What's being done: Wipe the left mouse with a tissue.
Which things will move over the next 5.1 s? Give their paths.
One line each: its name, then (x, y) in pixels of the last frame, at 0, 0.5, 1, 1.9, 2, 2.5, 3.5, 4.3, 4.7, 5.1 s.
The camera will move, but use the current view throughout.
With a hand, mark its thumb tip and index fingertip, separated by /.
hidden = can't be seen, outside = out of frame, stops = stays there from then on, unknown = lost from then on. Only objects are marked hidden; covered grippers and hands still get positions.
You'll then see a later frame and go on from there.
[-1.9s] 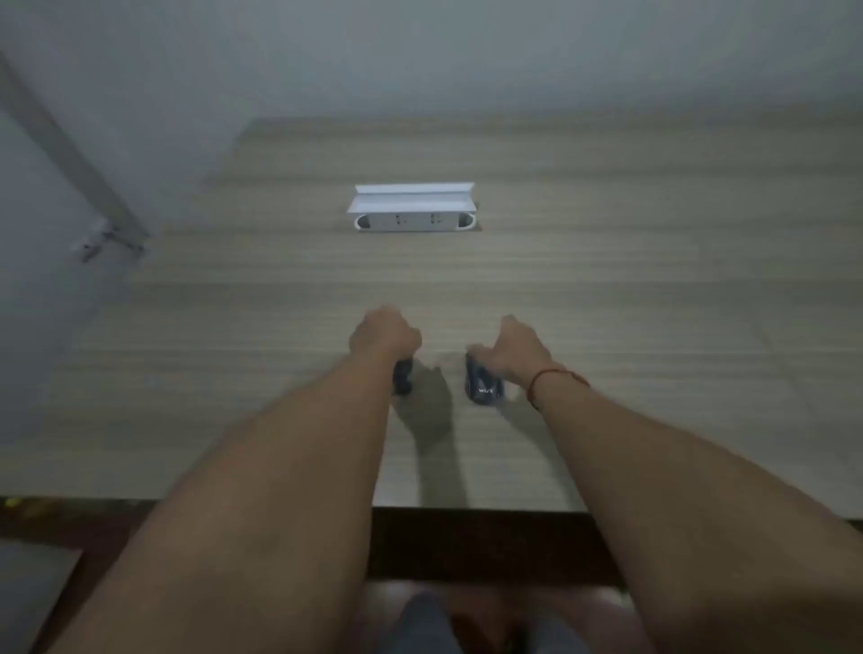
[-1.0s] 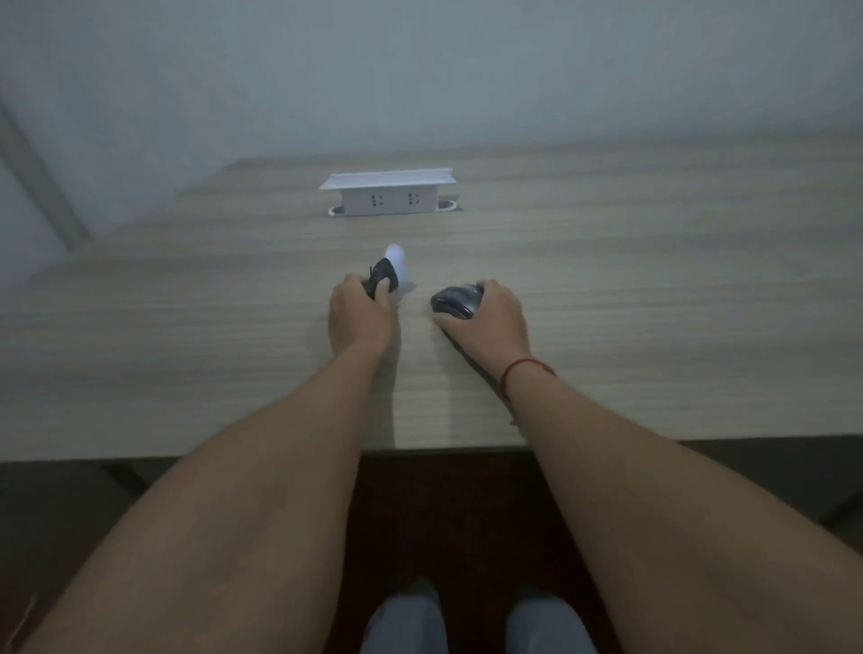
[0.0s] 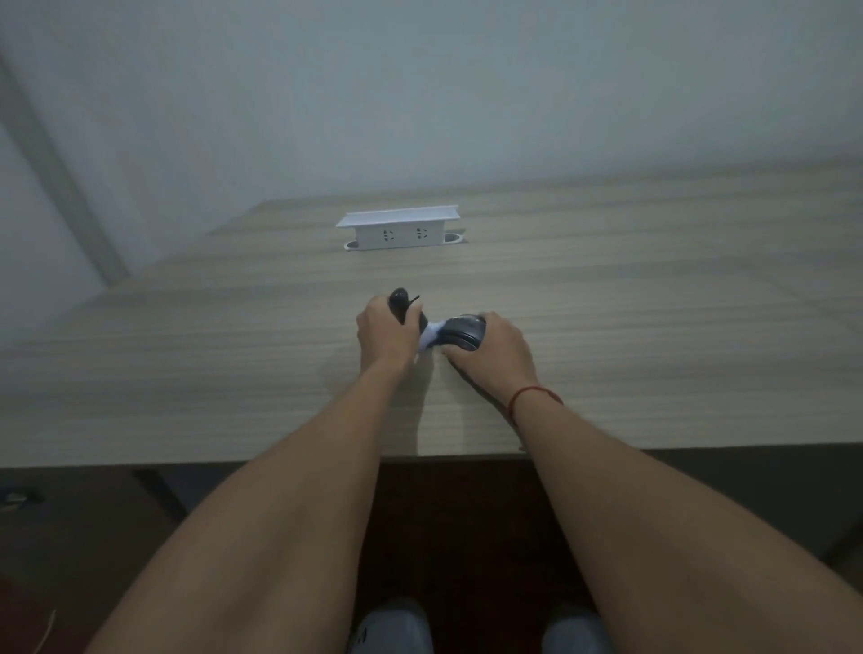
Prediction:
small black brush with white bristles: (413, 316) (429, 304) (439, 304) (418, 298) (428, 308) (412, 308) (416, 305) (396, 314) stops
left hand: (414, 297)/(395, 309) (432, 292)/(418, 304) (458, 309)/(432, 313) (426, 289)/(415, 297) (434, 300)/(419, 305) (418, 295)/(401, 303) (423, 299)/(412, 304) (400, 306)/(396, 314) (402, 306)/(392, 314) (407, 303)/(399, 314)
right hand: (441, 350)/(467, 325) (445, 349)/(469, 330) (449, 347)/(470, 334) (443, 347)/(467, 326) (446, 347)/(472, 323) (439, 356)/(464, 319) (441, 360)/(460, 319) (447, 318)/(489, 324) (450, 317)/(479, 311) (452, 318)/(479, 309)

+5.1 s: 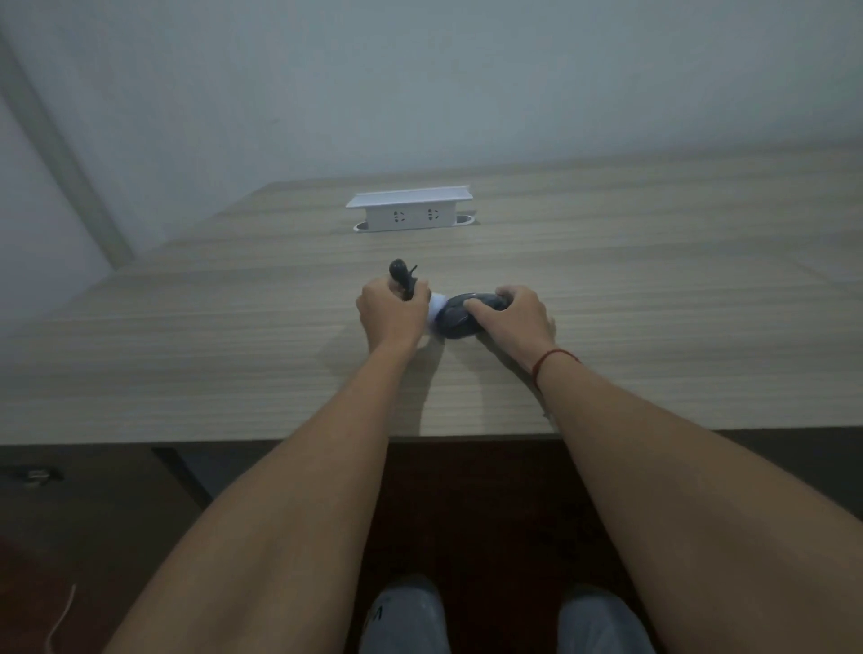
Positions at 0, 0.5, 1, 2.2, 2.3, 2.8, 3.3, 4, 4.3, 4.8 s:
small black brush with white bristles: (414, 290) (419, 298) (411, 292) (432, 297) (433, 284) (427, 302) (445, 289) (425, 292) (423, 291) (452, 281)
left hand: (423, 283)/(415, 294) (430, 290)/(416, 301) (419, 285)/(408, 295) (444, 289)/(433, 295) (441, 277)/(431, 287) (435, 296)/(425, 307) (451, 283)/(438, 293) (433, 282)/(421, 292) (428, 281)/(420, 292) (458, 273)/(447, 285)
right hand: (470, 299)/(496, 290) (471, 303)/(494, 297) (432, 319)/(503, 290) (446, 334)/(481, 294) (448, 334)/(475, 305) (457, 327)/(482, 296) (460, 329)/(486, 297) (453, 332)/(479, 294) (453, 329)/(477, 297) (459, 331)/(475, 309)

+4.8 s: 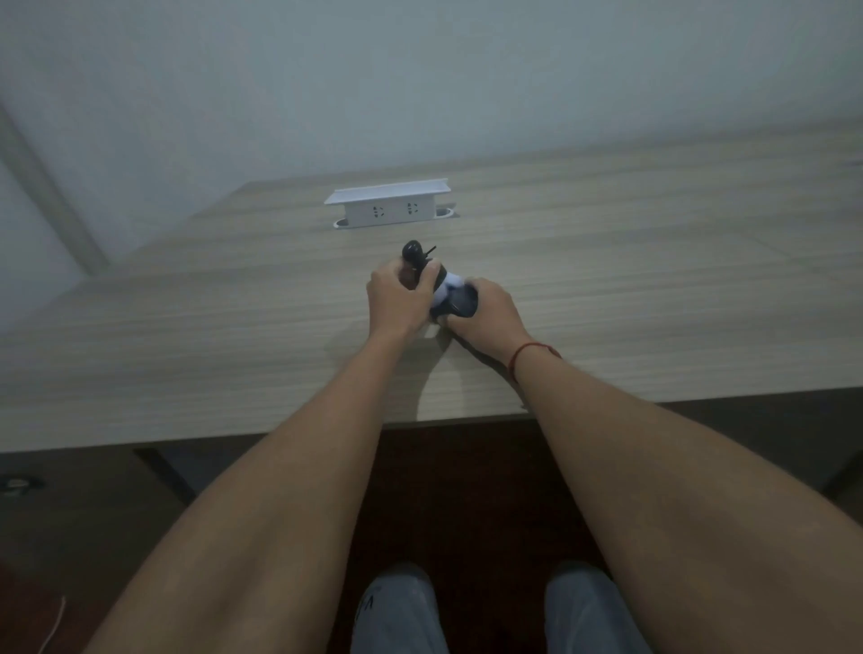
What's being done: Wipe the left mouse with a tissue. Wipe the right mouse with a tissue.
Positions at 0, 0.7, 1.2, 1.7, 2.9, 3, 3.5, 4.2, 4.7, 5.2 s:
small black brush with white bristles: (430, 270) (434, 267) (407, 287) (414, 297) (406, 273) (415, 276) (391, 286) (403, 300) (404, 285) (405, 286)
left hand: (435, 261)/(425, 274) (437, 259)/(429, 274) (418, 284)/(403, 292) (417, 284)/(413, 298) (403, 255)/(398, 271) (413, 255)/(404, 272) (393, 268)/(381, 283) (404, 277)/(395, 295) (404, 263)/(391, 280) (403, 265)/(390, 281)
right hand: (440, 319)/(454, 297) (441, 317)/(478, 272) (443, 284)/(470, 272) (453, 287)/(464, 283) (448, 291)/(455, 279) (449, 292)/(456, 279) (437, 317)/(460, 280) (462, 318)/(450, 288) (436, 293)/(481, 279) (424, 308)/(459, 280)

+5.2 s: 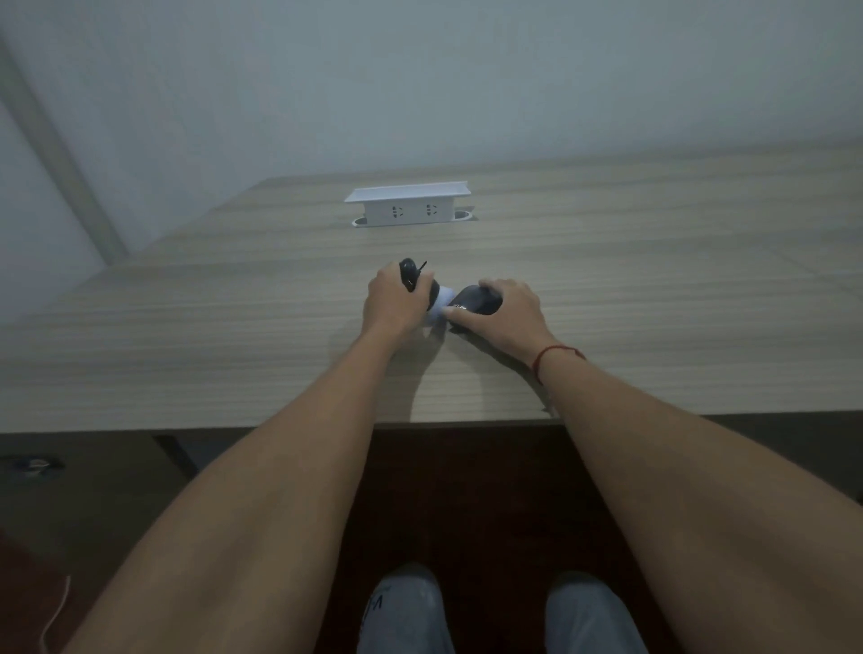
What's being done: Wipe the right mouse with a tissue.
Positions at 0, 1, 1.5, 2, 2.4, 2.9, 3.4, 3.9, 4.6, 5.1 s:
small black brush with white bristles: (426, 287) (427, 285) (430, 284) (447, 268) (431, 298) (440, 300) (435, 273) (432, 296) (439, 303) (446, 288)
left hand: (426, 266)/(411, 282) (428, 264)/(412, 282) (433, 264)/(416, 277) (451, 246)/(428, 260) (431, 277)/(424, 298) (442, 283)/(436, 299) (437, 252)/(428, 276) (436, 274)/(421, 289) (447, 289)/(436, 299) (450, 270)/(435, 282)
right hand: (445, 310)/(479, 284) (445, 318)/(471, 300) (445, 319)/(464, 303) (449, 322)/(468, 300) (461, 295)/(471, 288) (484, 289)/(482, 304) (481, 293)/(476, 288) (479, 290)/(475, 300) (482, 291)/(477, 299) (481, 292)/(475, 309)

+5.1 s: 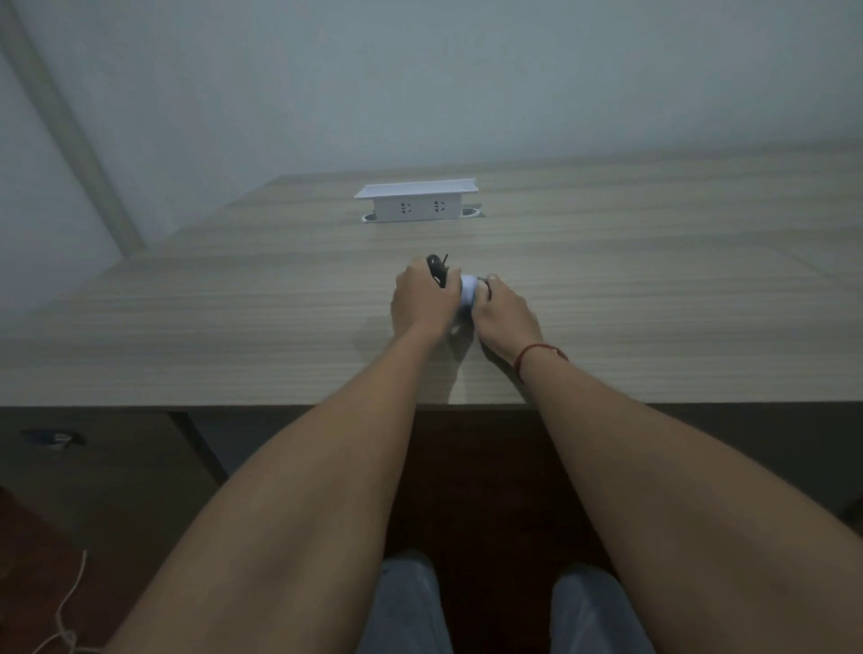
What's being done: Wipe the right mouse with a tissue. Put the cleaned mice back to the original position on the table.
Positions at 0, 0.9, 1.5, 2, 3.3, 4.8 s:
small black brush with white bristles: (449, 279) (422, 289) (427, 283) (450, 267) (434, 277) (431, 290)
dark gray computer mouse: (479, 295) (473, 299) (474, 302) (474, 301) (477, 302) (497, 287)
left hand: (453, 262)/(439, 274) (426, 267)/(410, 284) (431, 261)/(413, 274) (457, 250)/(436, 259) (434, 253)/(422, 271) (443, 286)/(419, 298)
right hand: (483, 283)/(478, 301) (452, 318)/(479, 282) (453, 320)/(482, 280) (452, 316)/(491, 270) (486, 289)/(476, 284) (484, 287)/(501, 287)

